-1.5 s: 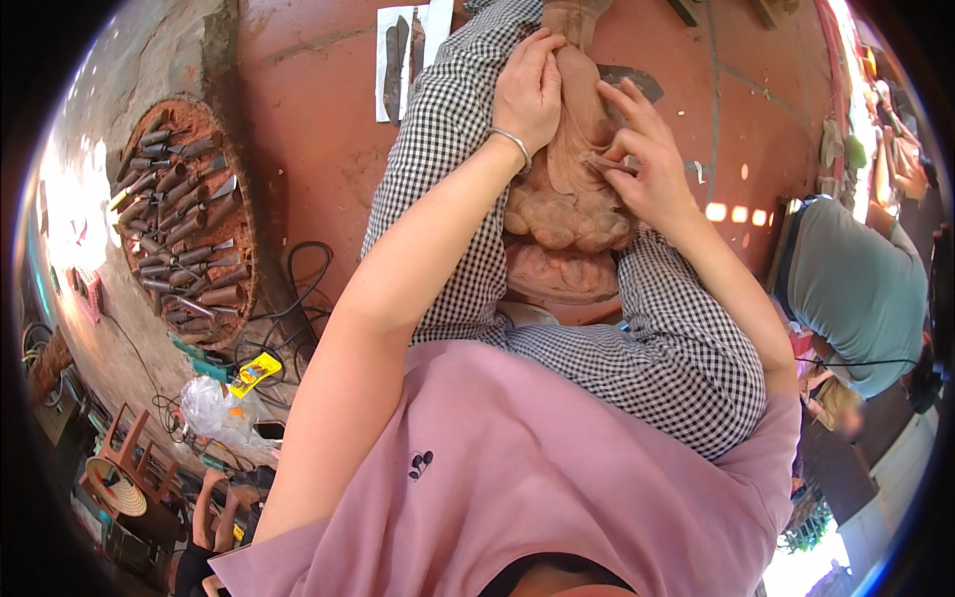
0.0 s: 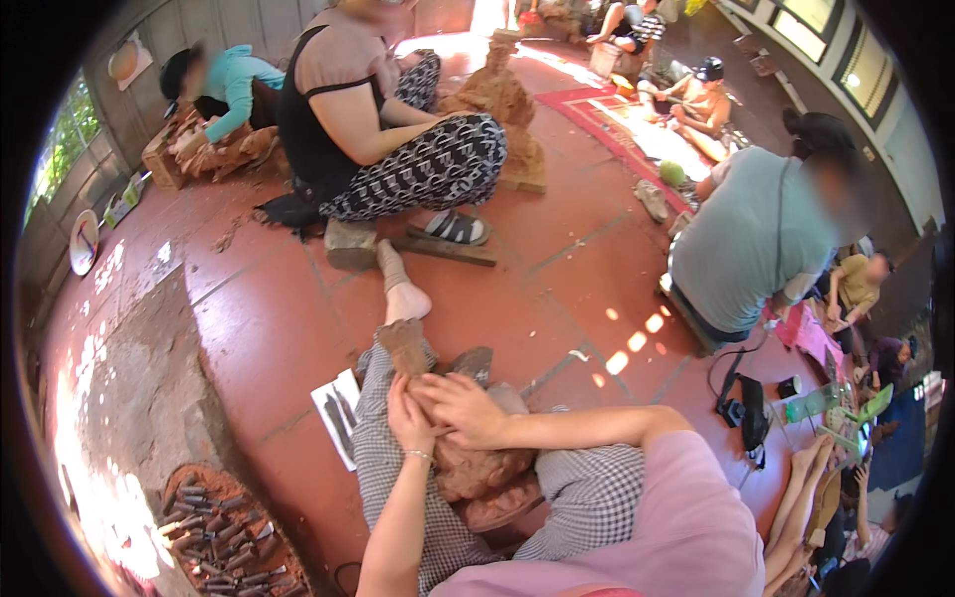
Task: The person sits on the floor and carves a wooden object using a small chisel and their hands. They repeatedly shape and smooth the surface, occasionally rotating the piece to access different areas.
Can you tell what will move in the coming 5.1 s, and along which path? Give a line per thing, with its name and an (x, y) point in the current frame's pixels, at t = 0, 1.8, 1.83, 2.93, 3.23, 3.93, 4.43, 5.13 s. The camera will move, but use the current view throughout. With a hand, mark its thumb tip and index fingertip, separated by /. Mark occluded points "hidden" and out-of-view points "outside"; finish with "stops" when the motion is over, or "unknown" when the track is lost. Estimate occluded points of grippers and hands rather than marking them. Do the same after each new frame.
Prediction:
carved wooden statue: (466, 445) (470, 438) (471, 439) (467, 446) (469, 442) (488, 426) stops
small folded brown sandpaper strip: hidden (489, 397) (489, 403) (463, 421) (478, 411) hidden hidden hidden
left hand: (409, 393)/(407, 378) (411, 388)/(410, 372) (411, 388)/(409, 372) (406, 389)/(405, 371) (410, 389)/(408, 371) (439, 375)/(432, 361) (431, 364)/(427, 351) (430, 373)/(425, 358)
right hand: (446, 434)/(443, 417) (497, 405)/(490, 397) (495, 409)/(489, 402) (460, 422)/(470, 412) (465, 419)/(481, 408) (483, 403)/(482, 400) (467, 400)/(474, 388) (464, 408)/(476, 399)

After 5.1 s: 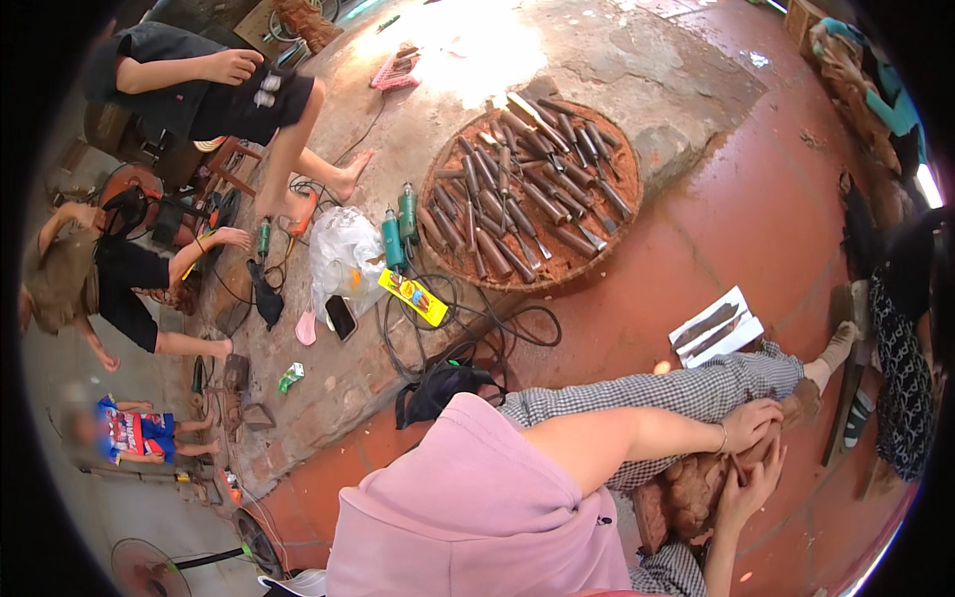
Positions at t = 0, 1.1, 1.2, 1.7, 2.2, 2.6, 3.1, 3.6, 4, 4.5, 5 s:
small folded brown sandpaper strip: hidden (732, 467) (730, 481) (734, 499) (713, 470) (714, 467) (719, 468) (717, 493) (725, 495) (742, 498) hidden
left hand: (764, 425)/(776, 418) (766, 421)/(777, 416) (764, 417)/(776, 411) (764, 417)/(776, 415) (765, 413)/(778, 409) (761, 415)/(775, 411) (761, 417)/(776, 412) (761, 419)/(774, 415) (761, 417)/(775, 412) (741, 493)/(758, 480) (716, 481)/(721, 476)
right hand: (735, 465)/(744, 478) (733, 462)/(743, 471) (730, 478)/(740, 485) (727, 497)/(731, 496) (717, 468)/(729, 474) (716, 466)/(727, 476) (719, 471)/(731, 479) (717, 490)/(727, 499) (723, 489)/(732, 502) (729, 495)/(749, 487) (741, 471)/(722, 467)

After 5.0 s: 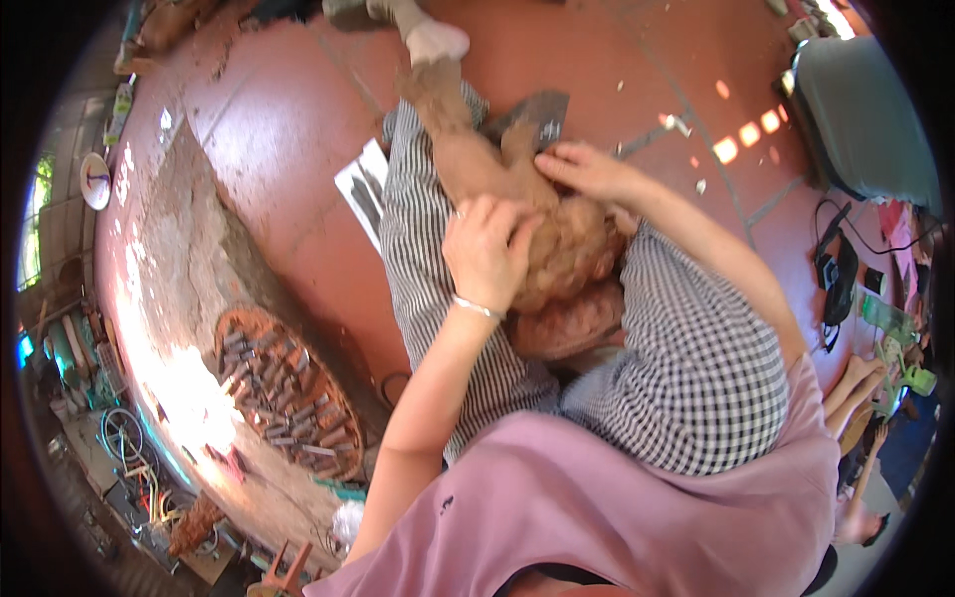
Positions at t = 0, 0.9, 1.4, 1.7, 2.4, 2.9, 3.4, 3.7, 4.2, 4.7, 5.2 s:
carved wooden statue: (534, 206) (541, 204) (536, 219) (536, 219) (546, 219) (540, 226) (527, 219) (524, 223) (539, 228) (538, 230) (553, 232)
small folded brown sandpaper strip: hidden hidden hidden hidden hidden hidden (510, 237) (477, 227) (539, 213) (526, 212) hidden
left hand: (533, 219)/(523, 215) (533, 210)/(524, 217) (527, 177)/(518, 176) (524, 188)/(515, 188) (533, 182)/(524, 180) (533, 200)/(523, 203) (505, 239)/(496, 237) (473, 236)/(463, 229) (527, 221)/(518, 218) (521, 214)/(514, 221) (527, 189)/(523, 195)
right hand: (535, 159)/(538, 176) (533, 168)/(535, 181) (527, 170)/(530, 180) (528, 173)/(531, 181) (544, 176)/(546, 187) (550, 187)/(546, 190) (565, 182)/(560, 190) (563, 181)/(559, 191) (563, 182)/(560, 190) stops

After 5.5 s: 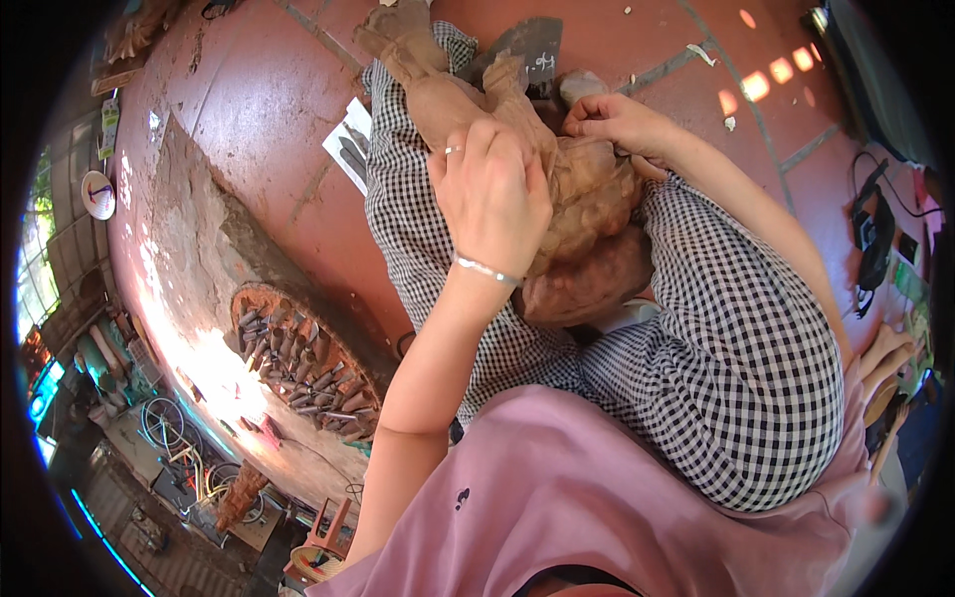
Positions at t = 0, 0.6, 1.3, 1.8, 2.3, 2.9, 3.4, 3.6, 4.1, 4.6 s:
carved wooden statue: (558, 179) (556, 179) (560, 179) (558, 174) (545, 173) (531, 171) (539, 172) (528, 168) (533, 171) (537, 172)
small folded brown sandpaper strip: hidden hidden hidden hidden hidden (519, 171) (537, 154) (483, 158) hidden hidden
left hand: (524, 153)/(518, 162) (521, 122)/(512, 135) (515, 119)/(512, 132) (519, 143)/(506, 140) (501, 105)/(494, 114) (507, 179)/(503, 172) (525, 152)/(518, 147) (478, 158)/(467, 155) (506, 143)/(500, 147) (513, 118)/(506, 122)
right hand: (567, 131)/(566, 131) (566, 126)/(562, 130) (564, 127)/(563, 133) (566, 129)/(562, 131) (564, 127)/(561, 131) (570, 120)/(571, 125) (581, 110)/(582, 118) stops

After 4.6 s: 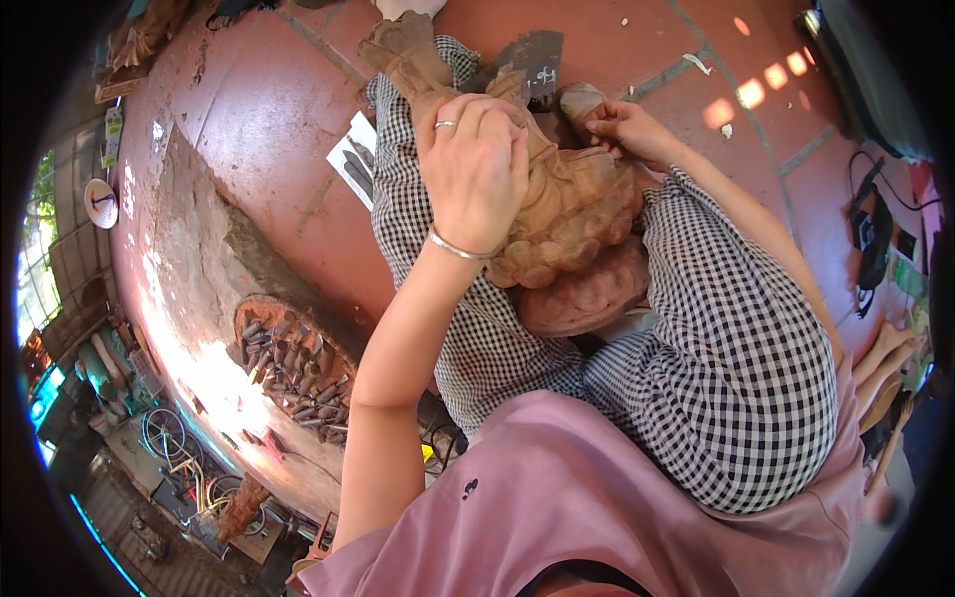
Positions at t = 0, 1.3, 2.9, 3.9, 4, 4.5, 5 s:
carved wooden statue: (540, 185) (542, 185) (541, 173) (588, 131) (588, 132) (598, 127) (591, 186)
left hand: (517, 133)/(510, 136) (515, 148)/(505, 158) (520, 196)/(506, 196) (587, 118)/(585, 105) (598, 104)/(591, 85) (610, 87)/(590, 65) (573, 166)/(568, 156)
right hand: (587, 123)/(590, 128) (588, 111)/(592, 133) (599, 115)/(600, 132) (551, 103)/(550, 108) (535, 106)/(536, 111) (510, 117)/(516, 119) (610, 128)/(617, 130)

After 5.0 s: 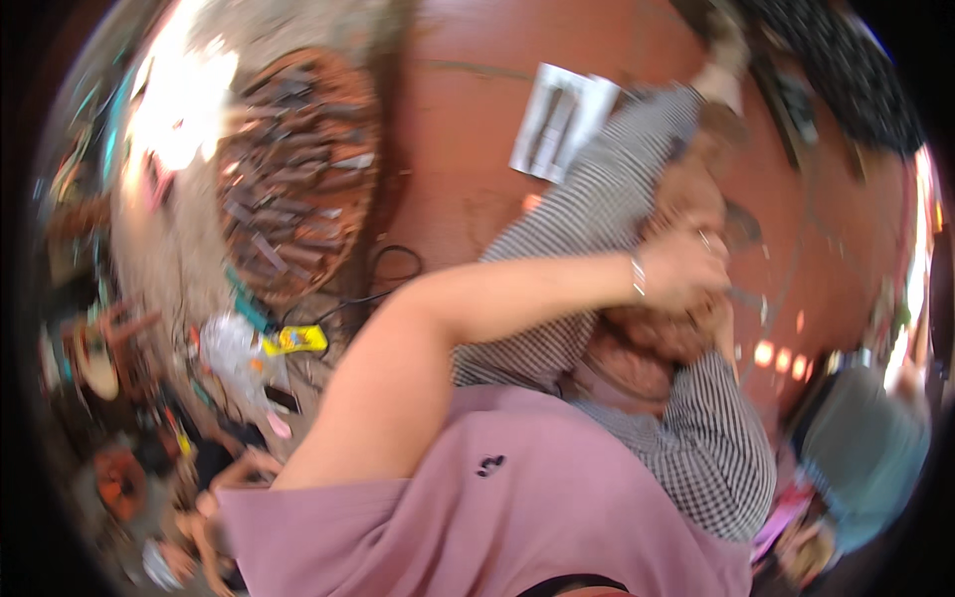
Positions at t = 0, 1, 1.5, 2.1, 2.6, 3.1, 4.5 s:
carved wooden statue: (664, 306) (651, 280) (647, 268) (648, 278) (656, 279) (656, 276) (667, 278)
left hand: (701, 300)/(707, 295) (675, 281)/(678, 282) (670, 269)/(669, 265) (687, 272)/(687, 273) (684, 275)/(681, 273) (679, 273)/(675, 270) (711, 122)/(705, 95)
right hand: (694, 286)/(693, 290) (680, 285)/(676, 284) (671, 276)/(668, 276) (675, 281)/(671, 278) (682, 284)/(678, 289) (683, 284)/(680, 289) (722, 321)/(730, 302)

